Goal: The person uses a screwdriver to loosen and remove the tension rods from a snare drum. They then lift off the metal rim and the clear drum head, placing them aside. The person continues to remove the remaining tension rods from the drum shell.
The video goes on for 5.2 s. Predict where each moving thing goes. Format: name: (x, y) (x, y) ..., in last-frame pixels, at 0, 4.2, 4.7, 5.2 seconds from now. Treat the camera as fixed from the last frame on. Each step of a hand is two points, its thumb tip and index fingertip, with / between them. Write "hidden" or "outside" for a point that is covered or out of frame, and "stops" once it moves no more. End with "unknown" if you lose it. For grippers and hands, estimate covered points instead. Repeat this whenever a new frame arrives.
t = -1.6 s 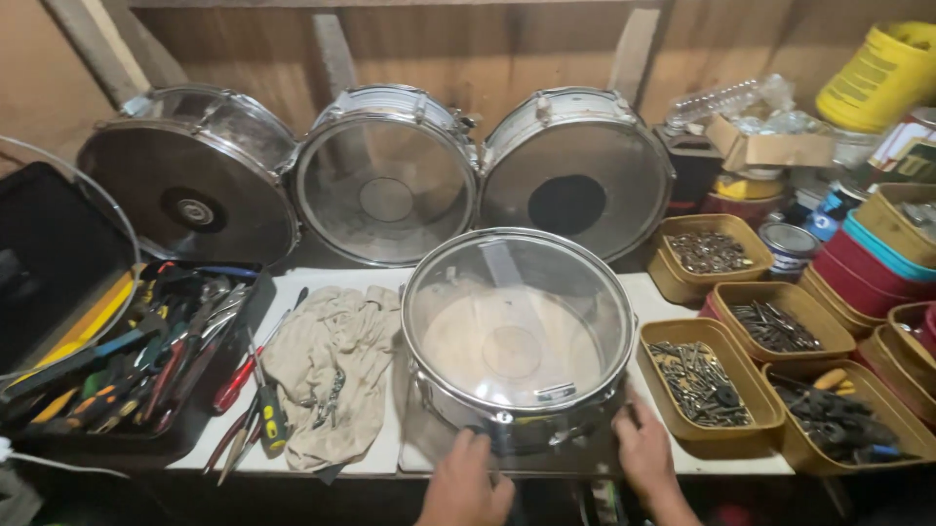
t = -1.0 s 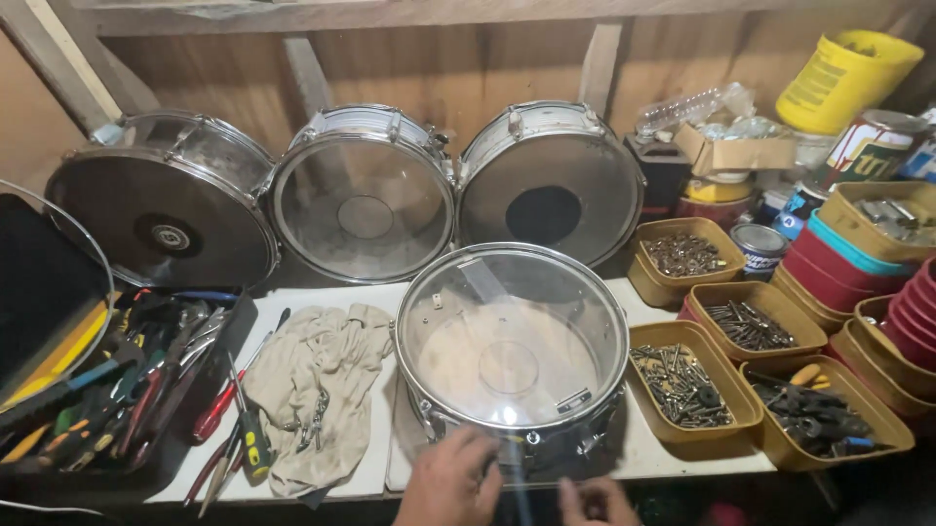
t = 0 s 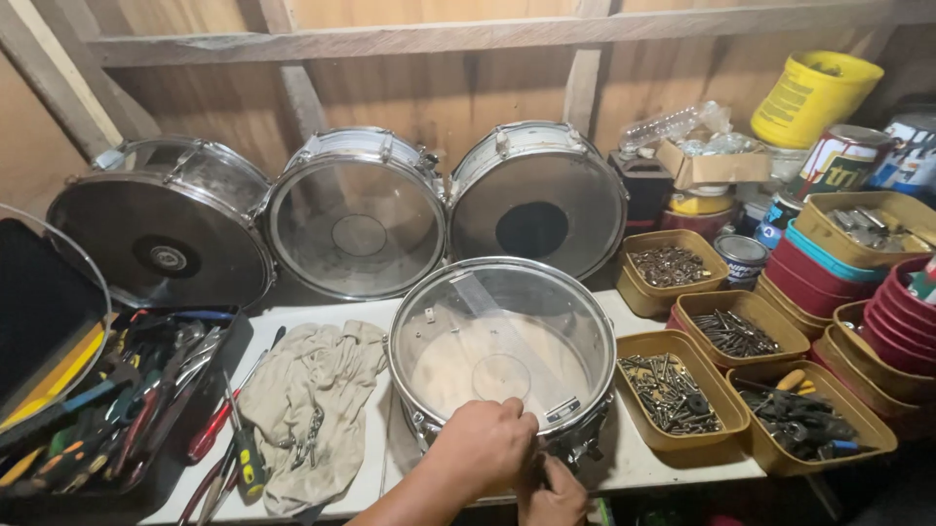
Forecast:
chrome snare drum shell: (503, 371) (504, 378) (489, 384) (487, 382)
left hand: (525, 446)/(515, 441) (427, 452)/(417, 449) (464, 499)/(448, 479) (521, 487)/(528, 484)

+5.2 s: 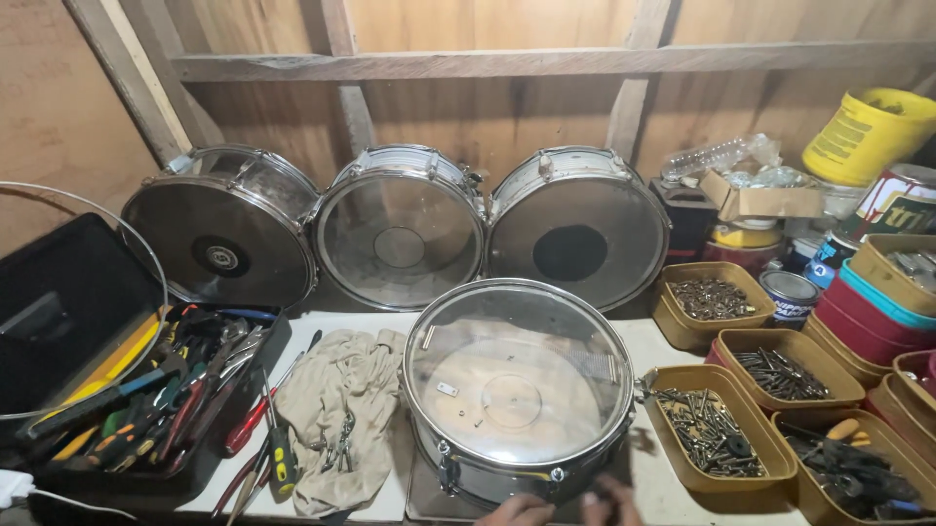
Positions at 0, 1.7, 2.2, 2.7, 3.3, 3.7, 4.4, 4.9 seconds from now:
left hand: (546, 511)/(553, 508) (582, 469)/(550, 452) (574, 485)/(561, 454) (573, 480)/(559, 459) (571, 485)/(563, 467) (584, 472)/(560, 458) (569, 469)/(558, 460) (576, 496)/(555, 472)

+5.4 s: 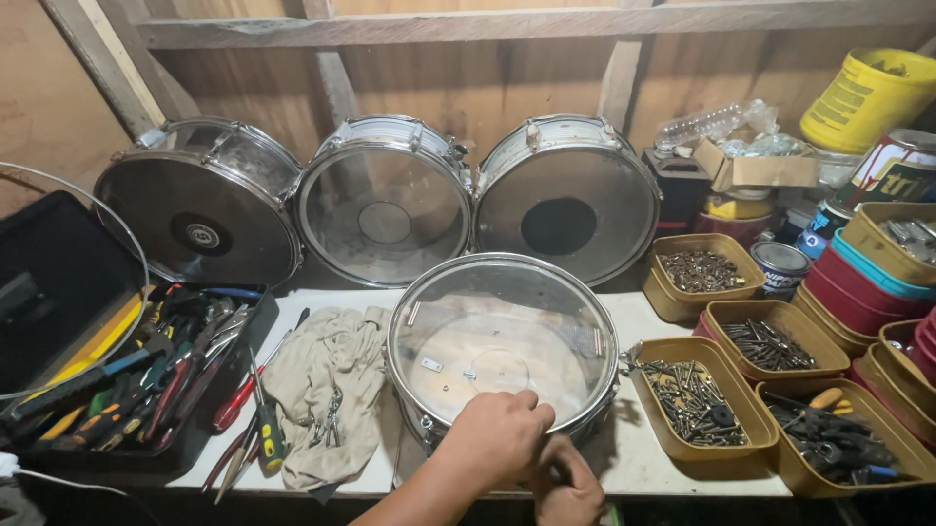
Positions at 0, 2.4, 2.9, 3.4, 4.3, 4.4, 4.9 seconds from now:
chrome snare drum shell: (502, 371) (505, 375) (514, 383) (522, 365) stops
metal rim with clear drum head: (502, 345) (504, 345) (513, 353) (523, 339) stops
left hand: (541, 440)/(530, 430) (431, 467)/(413, 466) (503, 504)/(476, 504) (553, 493)/(552, 479) (510, 390)/(503, 394) (503, 393)/(503, 402) (495, 397)/(494, 403)

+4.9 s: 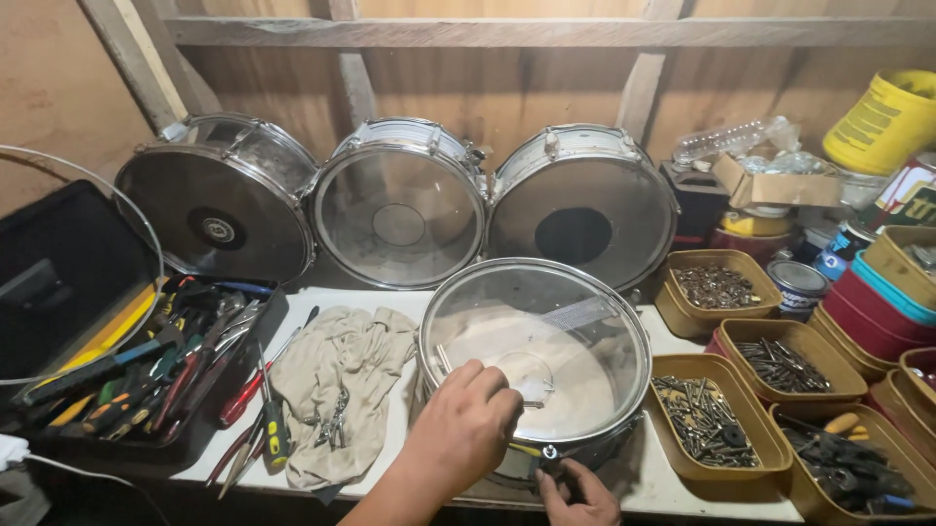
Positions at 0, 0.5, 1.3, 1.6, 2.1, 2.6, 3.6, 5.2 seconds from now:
left hand: (504, 407)/(503, 413) (495, 398)/(493, 395) (556, 448)/(539, 445) (563, 450)/(542, 439) (568, 452)/(545, 439) (551, 447)/(541, 440) (569, 454)/(538, 442) (338, 402)/(341, 399)
right hand: (541, 468)/(551, 466) (541, 463)/(548, 465) (557, 450)/(544, 466) (558, 461)/(543, 472) (556, 486)/(543, 484) (558, 455)/(550, 464) (553, 469)/(545, 473) unknown

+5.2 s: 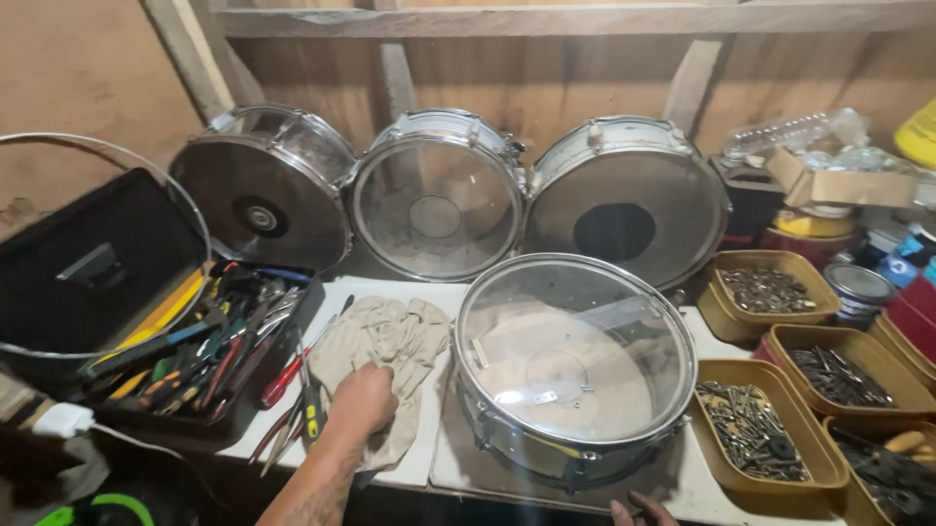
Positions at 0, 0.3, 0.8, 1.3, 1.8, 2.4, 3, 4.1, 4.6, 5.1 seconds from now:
left hand: (379, 391)/(382, 388) (475, 453)/(476, 431) (469, 360)/(456, 371) (479, 363)/(470, 379) (483, 363)/(452, 351) (536, 395)/(542, 391) (568, 408)/(575, 404) unknown

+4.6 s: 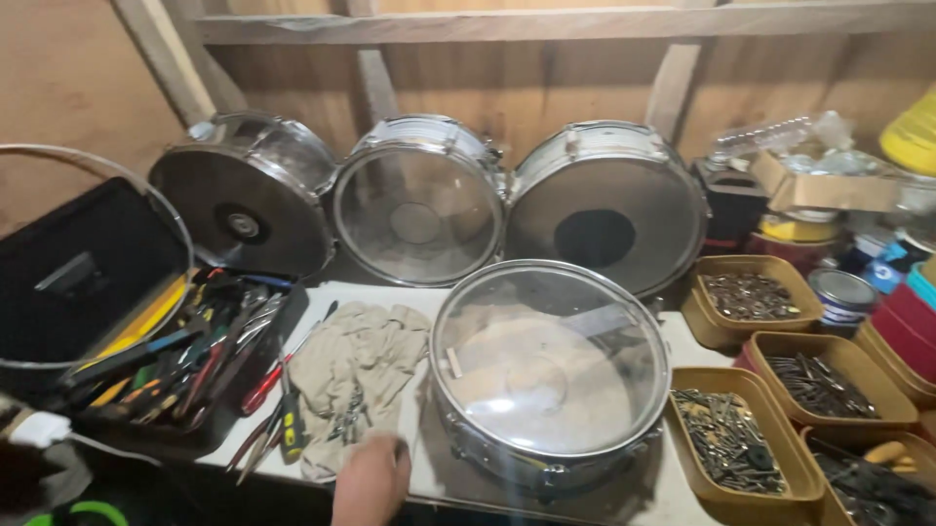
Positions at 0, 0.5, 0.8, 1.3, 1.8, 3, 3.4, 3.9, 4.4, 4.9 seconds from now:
metal rim with clear drum head: (550, 358) (550, 358) (556, 359) (557, 350) (576, 347) (562, 350) (554, 351) (538, 370) (544, 369) (537, 382)
left hand: (407, 451)/(401, 456) (379, 379)/(381, 379) (401, 363)/(394, 387) (458, 344)/(444, 356) (476, 337)/(462, 348) (450, 343)/(444, 363) (441, 343)/(435, 356) (433, 367)/(428, 363) (436, 363)/(436, 378) (432, 384)/(427, 381)

